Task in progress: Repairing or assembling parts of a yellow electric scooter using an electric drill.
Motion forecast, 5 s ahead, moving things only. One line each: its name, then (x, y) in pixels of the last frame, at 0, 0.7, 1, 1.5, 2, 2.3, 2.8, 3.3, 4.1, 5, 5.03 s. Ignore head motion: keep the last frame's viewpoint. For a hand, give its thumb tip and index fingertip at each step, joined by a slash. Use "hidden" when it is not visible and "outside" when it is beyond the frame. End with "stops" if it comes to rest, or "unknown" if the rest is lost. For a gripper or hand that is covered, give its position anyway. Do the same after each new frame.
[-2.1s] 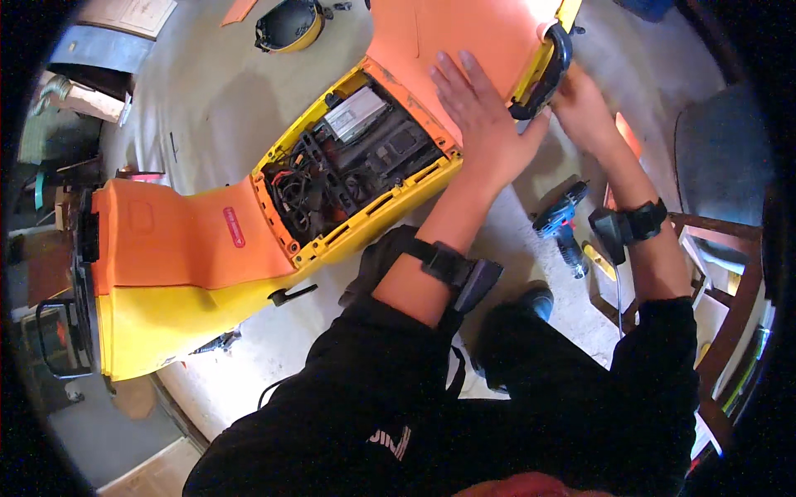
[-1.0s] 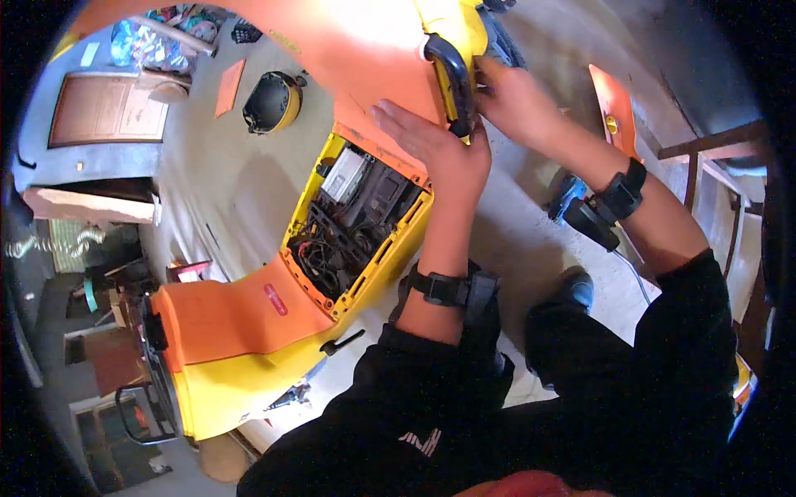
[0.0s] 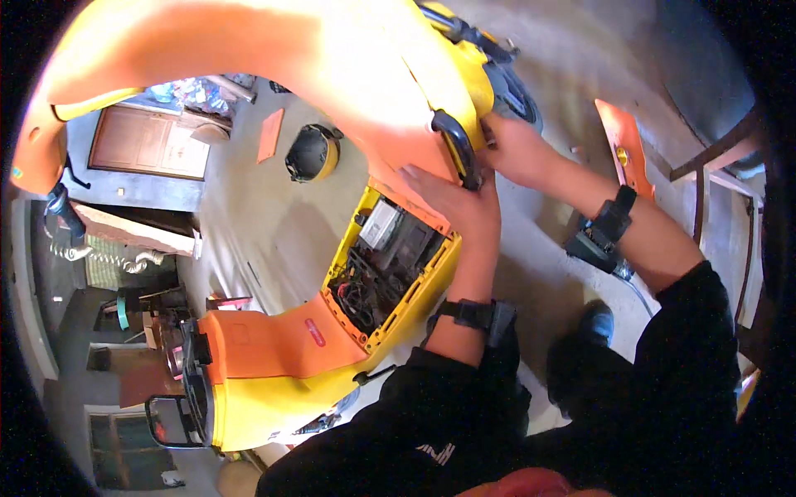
orange scooter leg shield panel: (348, 81) (351, 84) (347, 86) (336, 80) (339, 75) (323, 64) (329, 54) (323, 53) (275, 52) (358, 92) (366, 93)
left hand: (486, 165)/(406, 167) (486, 177)/(421, 171) (487, 178)/(422, 172) (491, 181)/(426, 175) (490, 176)/(425, 172) (490, 185)/(435, 172) (492, 177)/(439, 172) (497, 176)/(438, 170) (490, 170)/(460, 164) (482, 172)/(455, 158) (483, 171)/(455, 155)
right hand: (481, 154)/(481, 131) (476, 158)/(482, 132) (476, 157)/(480, 132) (367, 113)/(412, 20) (369, 102)/(420, 16) (328, 48)/outside (339, 74)/outside (337, 70)/outside (108, 68)/outside (279, 48)/outside (293, 46)/outside

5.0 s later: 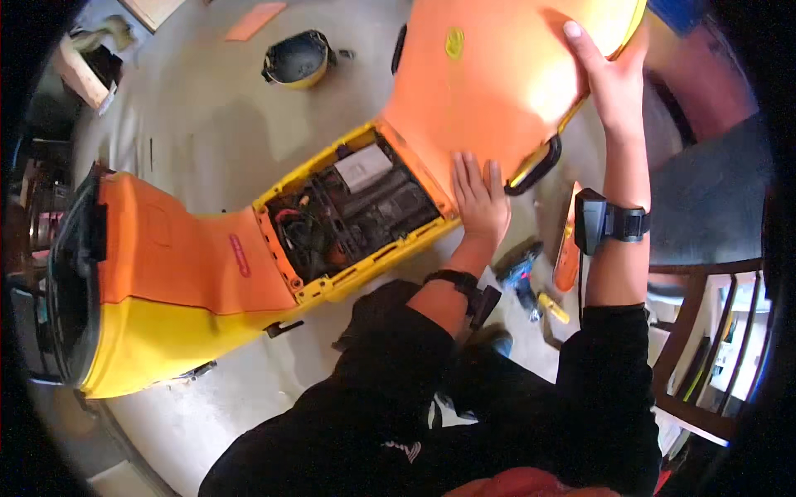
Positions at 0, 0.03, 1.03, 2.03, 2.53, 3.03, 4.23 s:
orange scooter leg shield panel: (498, 62) (497, 68) (485, 120) (478, 107) (474, 90) (469, 62) (447, 129)
left hand: (494, 183)/(491, 160) (494, 182)/(491, 157) (505, 184)/(475, 156) (503, 175)/(465, 142) (502, 177)/(460, 139) (497, 173)/(451, 128) (478, 195)/(441, 149)
right hand: (565, 10)/outside (568, 20)/(622, 10) (535, 87)/(561, 70) (524, 120)/(542, 108) (518, 124)/(531, 110) (498, 171)/(491, 146) (478, 191)/(492, 142)

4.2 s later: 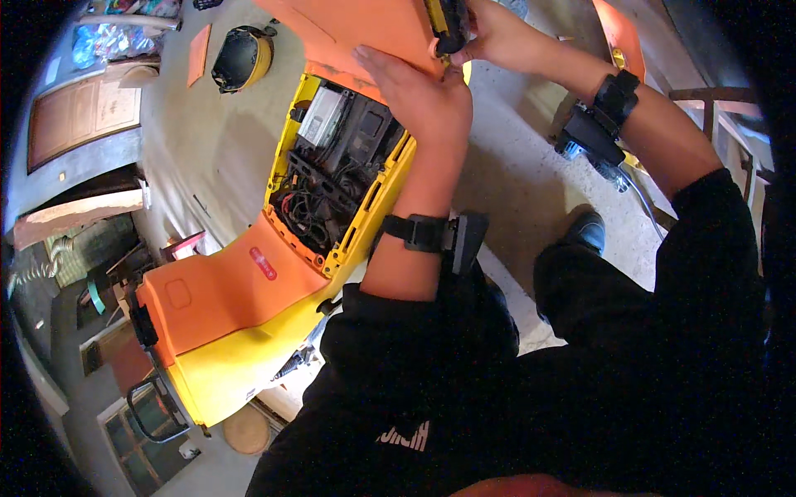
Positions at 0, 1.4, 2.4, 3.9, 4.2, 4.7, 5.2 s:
orange scooter leg shield panel: (348, 22) outside outside (338, 2) (351, 12) (343, 14) (354, 13)
left hand: (453, 64)/(361, 46) (456, 51)/(359, 50) (458, 52)/(360, 47) (457, 36)/(354, 26) (469, 41)/(363, 21) (463, 60)/(354, 28) (476, 52)/(353, 35)
right hand: (440, 61)/outside (451, 55)/(418, 14) outside unknown

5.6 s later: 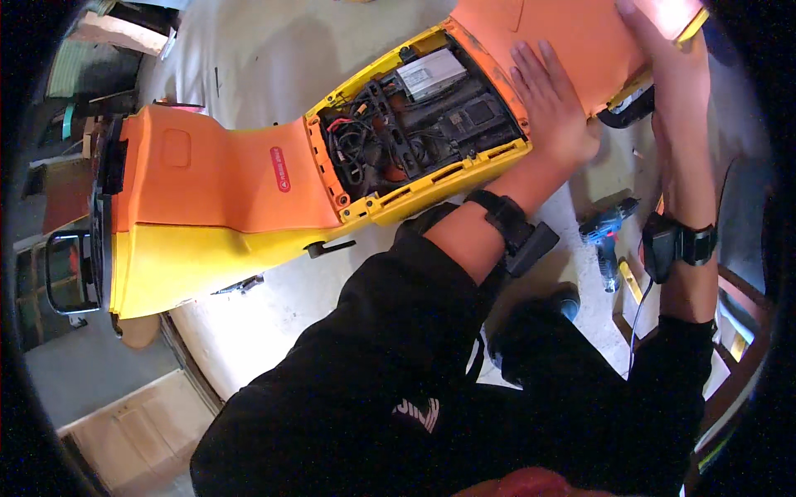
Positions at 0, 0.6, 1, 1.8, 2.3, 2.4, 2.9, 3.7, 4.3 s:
blue cordless drill: (606, 231) (606, 231) (606, 231) (606, 231) (606, 231) (606, 231) (606, 231) (609, 225) (707, 214)
orange scooter leg shield panel: (572, 27) (573, 4) outside outside outside outside (521, 34) (533, 30) (552, 24)
left hand: (591, 118)/(535, 43) (572, 99)/(528, 37) (572, 90)/(523, 46) (586, 98)/(530, 39) (606, 102)/(557, 32) (603, 101)/(555, 32) (611, 106)/(551, 35) (609, 108)/(552, 35) (608, 104)/(566, 36)

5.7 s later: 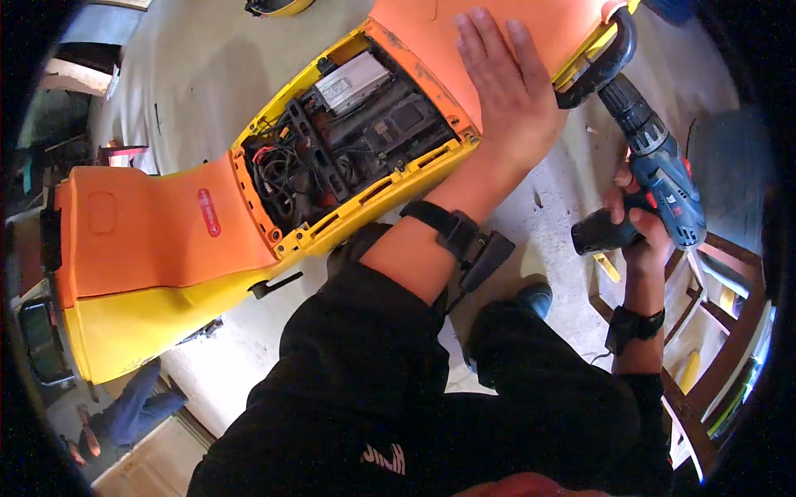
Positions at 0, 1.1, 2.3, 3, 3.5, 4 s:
blue cordless drill: (653, 174) (667, 155) (667, 153) (656, 169) (592, 165) (569, 175)
orange scooter leg shield panel: (473, 25) (459, 36) (454, 38) (487, 1) outside outside
left hand: (560, 89)/(511, 26) (538, 55)/(529, 16) (547, 68)/(511, 10) (540, 80)/(493, 17) (540, 80)/(485, 15) (538, 78)/(482, 13)
right hand: (638, 218)/(630, 161) (653, 193)/(637, 149) (652, 189)/(636, 149) (639, 200)/(628, 169) (593, 188)/(610, 160) (572, 195)/(587, 167)

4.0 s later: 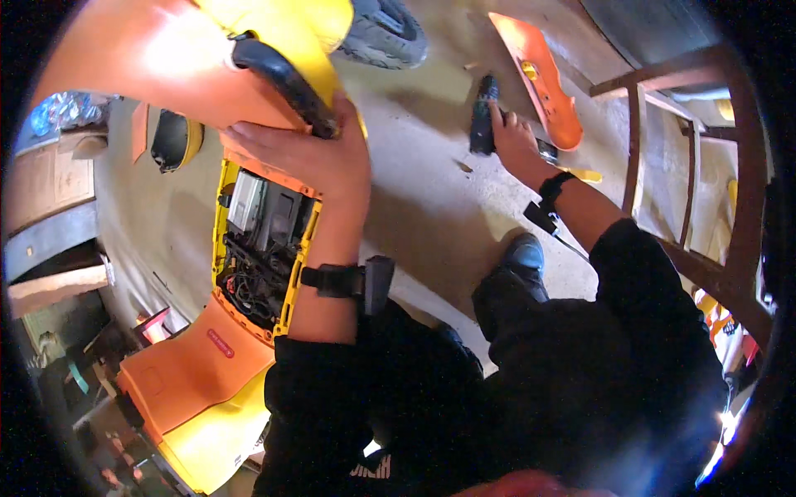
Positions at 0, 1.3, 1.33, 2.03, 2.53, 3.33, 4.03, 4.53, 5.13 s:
blue cordless drill: (486, 118) (467, 152) stops
orange scooter leg shield panel: (162, 52) (229, 83) (223, 92) (275, 78) (261, 114) (253, 104) (263, 90) (240, 96) (275, 42)
left hand: (341, 96)/(234, 125) (371, 111)/(269, 129) (370, 110)/(269, 130) (337, 140)/(346, 83) (308, 140)/(321, 91) (220, 177)/(243, 162) (257, 125)/(254, 144) (239, 141)/(238, 145) (362, 105)/(288, 135)
right hand: (503, 133)/(495, 99) (210, 48)/outside (204, 61)/outside (203, 26)/outside (160, 134)/(191, 44) outside outside outside/(292, 6) (361, 70)/(368, 63)

